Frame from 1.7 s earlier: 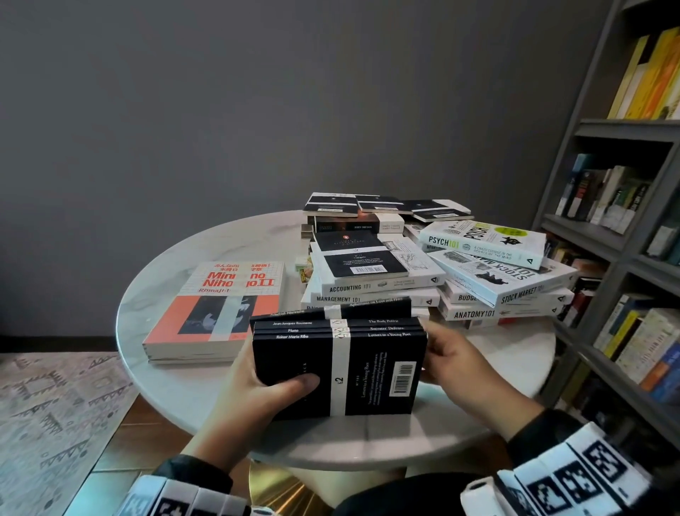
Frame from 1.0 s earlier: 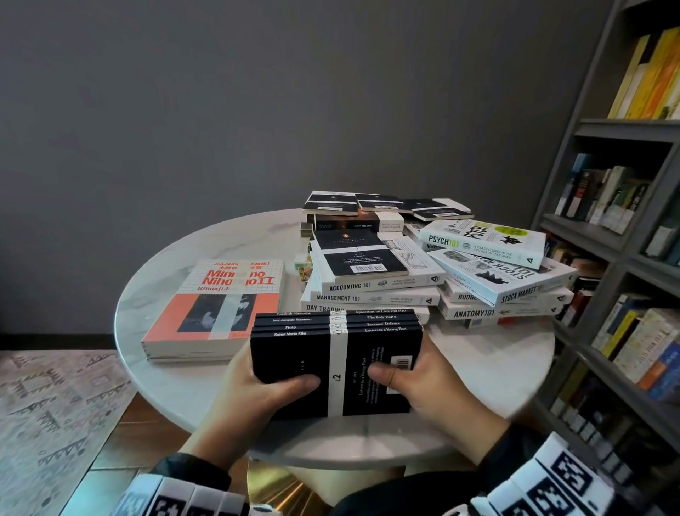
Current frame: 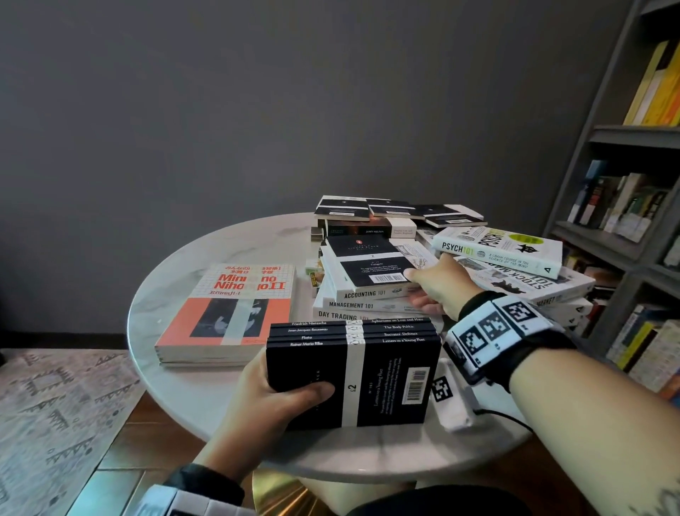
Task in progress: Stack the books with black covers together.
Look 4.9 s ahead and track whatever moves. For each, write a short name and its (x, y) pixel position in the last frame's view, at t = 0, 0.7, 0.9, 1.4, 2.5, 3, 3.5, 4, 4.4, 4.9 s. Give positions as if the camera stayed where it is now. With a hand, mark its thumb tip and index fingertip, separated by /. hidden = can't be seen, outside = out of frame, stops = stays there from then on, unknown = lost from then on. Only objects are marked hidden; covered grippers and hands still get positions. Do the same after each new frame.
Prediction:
stack of black paperbacks with white bands: (353, 375) (354, 376) (359, 377) (424, 361) (433, 342) (432, 342) (442, 335) (439, 339) (441, 338) (491, 342)
black paperback, Caligula: (370, 260) (388, 306) (368, 325) hidden hidden hidden hidden hidden hidden hidden
black paperback, The Communist Manifesto: (342, 206) (342, 206) (342, 206) (342, 206) (358, 208) (359, 208) (357, 207) (357, 153) (430, 252) (420, 305)
left hand: (331, 400)/(318, 354) (345, 401)/(314, 348) (350, 415)/(323, 354) (390, 383)/(368, 320) (324, 223)/(341, 209) (327, 216)/(339, 212) (323, 205)/(335, 210) (314, 153)/(319, 156) (393, 281)/(401, 264) (436, 394)/(441, 391)
right hand: (407, 269)/(425, 263) (447, 315)/(443, 306) (451, 329)/(420, 326) (468, 397)/(449, 335) (468, 364)/(459, 313) (462, 372)/(466, 321) (479, 373)/(462, 320) (482, 375)/(456, 328) (485, 370)/(458, 319) (511, 357)/(461, 315)

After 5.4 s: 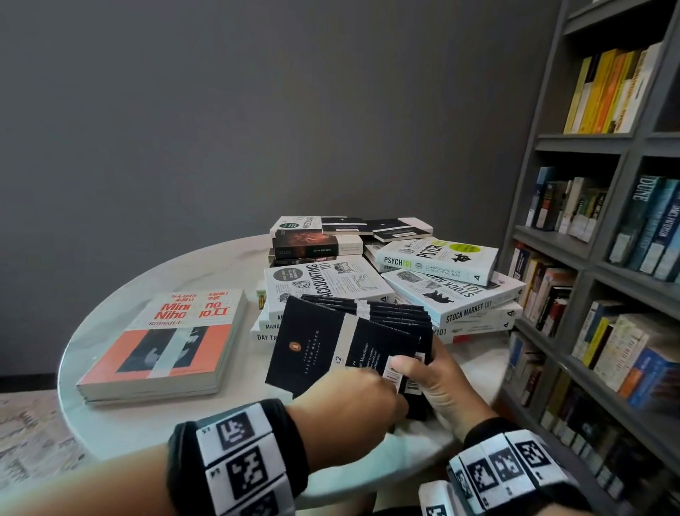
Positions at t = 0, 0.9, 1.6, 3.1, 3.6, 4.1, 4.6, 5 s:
stack of black paperbacks with white bands: (388, 335) (292, 367) (292, 362) stops
black paperback, The Communist Manifesto: (342, 351) (292, 379) hidden hidden hidden hidden hidden hidden
black paperback, The Old Man of the Moon: (344, 225) (344, 225) (344, 225) (325, 230) (328, 229) (331, 228) (334, 227) (310, 151)
left hand: (378, 412)/(389, 408) (263, 401)/(269, 355) (251, 388)/(264, 357) (257, 380)/(257, 351) (256, 381)/(254, 353) (258, 382)/(255, 349) (256, 381)/(252, 349) (258, 389)/(250, 350)
right hand: (390, 367)/(387, 329) (335, 395)/(326, 354) (401, 208)/(370, 206) (324, 243)/(341, 241) unknown

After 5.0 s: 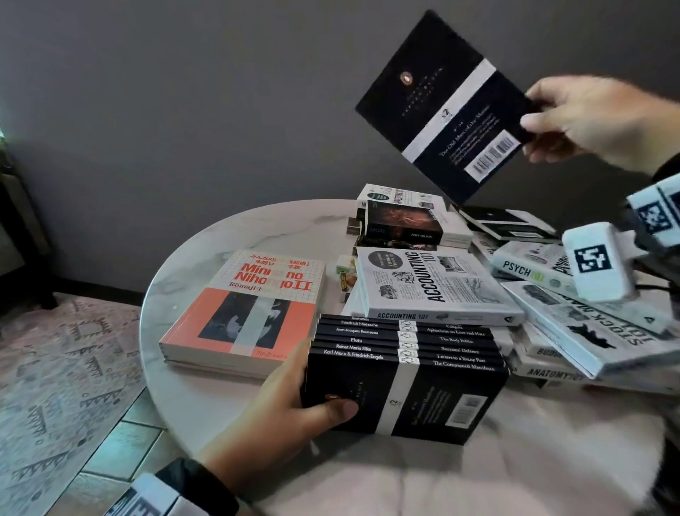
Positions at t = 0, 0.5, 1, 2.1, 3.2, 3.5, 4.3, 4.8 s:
stack of black paperbacks with white bands: (403, 378) (399, 382) (401, 381) (406, 381) (401, 384) (401, 384) (396, 395) (397, 393)
black paperback, The Old Man of the Moon: (448, 110) (433, 289) (406, 322) hidden hidden hidden hidden hidden
black paperback, Why I Am So Clever: (508, 225) (508, 225) (508, 225) (495, 221) (548, 256) (562, 258) (599, 400) (605, 407)
left hand: (357, 406)/(348, 353) (358, 403)/(348, 345) (358, 405)/(353, 360) (371, 413)/(356, 344) (363, 426)/(355, 353) (372, 417)/(356, 349) (362, 442)/(349, 363) (366, 442)/(350, 357)
right hand: (520, 120)/(514, 122) (505, 273)/(497, 281) (489, 300)/(474, 311) (508, 236)/(535, 243) (562, 271)/(590, 261) (572, 282)/(610, 263) (606, 440)/(626, 416) (670, 408)/(640, 396)

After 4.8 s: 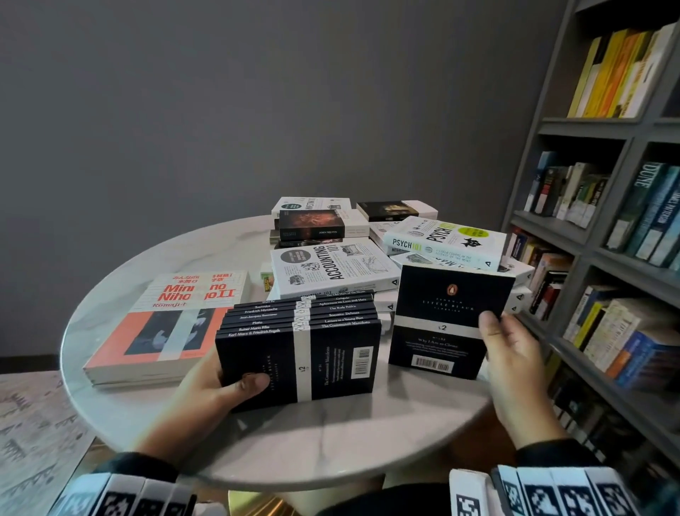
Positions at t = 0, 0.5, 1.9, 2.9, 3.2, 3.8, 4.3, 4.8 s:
stack of black paperbacks with white bands: (302, 351) (301, 351) (304, 350) (304, 351) (315, 361) (325, 309) (283, 329) (306, 360)
black paperback, Why I Am So Clever: (448, 322) (431, 337) (302, 293) (301, 294) (312, 304) (315, 261) (273, 301) (308, 355)
left hand: (271, 385)/(266, 338) (269, 387)/(267, 340) (268, 382)/(267, 340) (268, 389)/(269, 351) (273, 396)/(277, 351) (306, 374)/(287, 312) (275, 297)/(304, 298) (313, 381)/(277, 309)
right hand: (481, 311)/(469, 310) (464, 302)/(458, 293) (342, 272)/(291, 284) (327, 366)/(361, 274) (341, 402)/(351, 341) (361, 361)/(370, 293) (330, 343)/(298, 329) (295, 301)/(310, 206)

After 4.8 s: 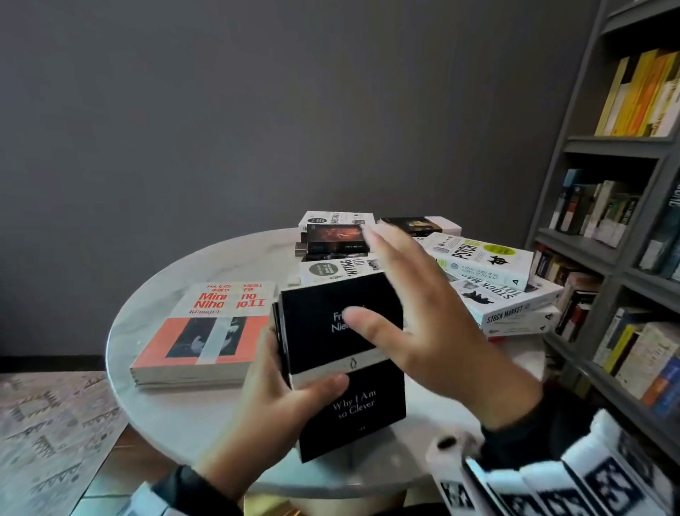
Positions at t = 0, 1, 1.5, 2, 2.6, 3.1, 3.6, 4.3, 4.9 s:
stack of black paperbacks with white bands: (342, 370) (349, 394) (355, 398) (358, 394) (357, 389) (358, 388) (353, 390) (218, 298) (190, 311)
black paperback, Why I Am So Clever: (348, 365) (353, 400) (358, 401) (358, 401) (357, 399) (359, 400) (355, 402) (219, 279) (193, 290)
left hand: (350, 390)/(314, 321) (355, 415)/(325, 351) (362, 398)/(324, 325) (412, 307)/(367, 238) (399, 348)/(380, 275) (400, 346)/(394, 269) (389, 342)/(392, 268) (193, 296)/(206, 302) (179, 303)/(169, 322)
right hand: (340, 313)/(352, 224) (298, 380)/(301, 298) (281, 375)/(292, 280) (351, 293)/(362, 319) (423, 326)/(381, 306) (435, 309)/(392, 282) (361, 409)/(362, 339) (223, 265)/(220, 286) (202, 299)/(207, 312)

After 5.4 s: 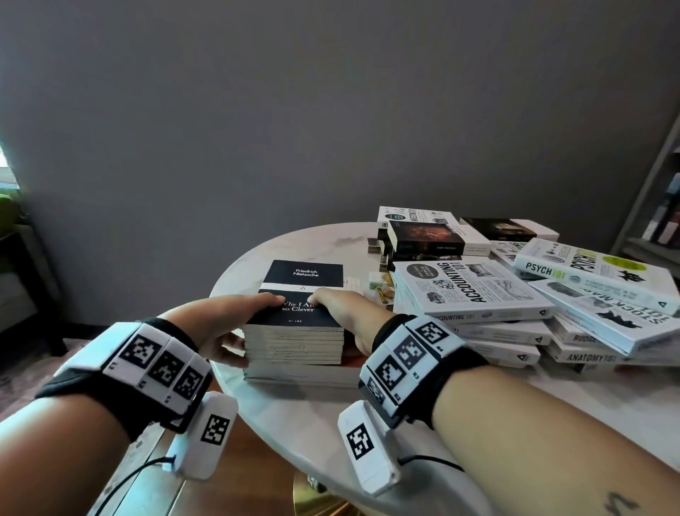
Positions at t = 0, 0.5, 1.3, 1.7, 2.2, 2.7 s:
left hand: (285, 303)/(277, 323) (298, 319)/(286, 325) (251, 367)/(245, 338) (253, 365)/(245, 343) (255, 343)/(243, 337) (249, 347)/(239, 339)
right hand: (310, 298)/(316, 312) (296, 339)/(307, 309) (319, 365)/(322, 284) (318, 365)/(322, 284) (315, 359)/(314, 311) (314, 357)/(316, 317)

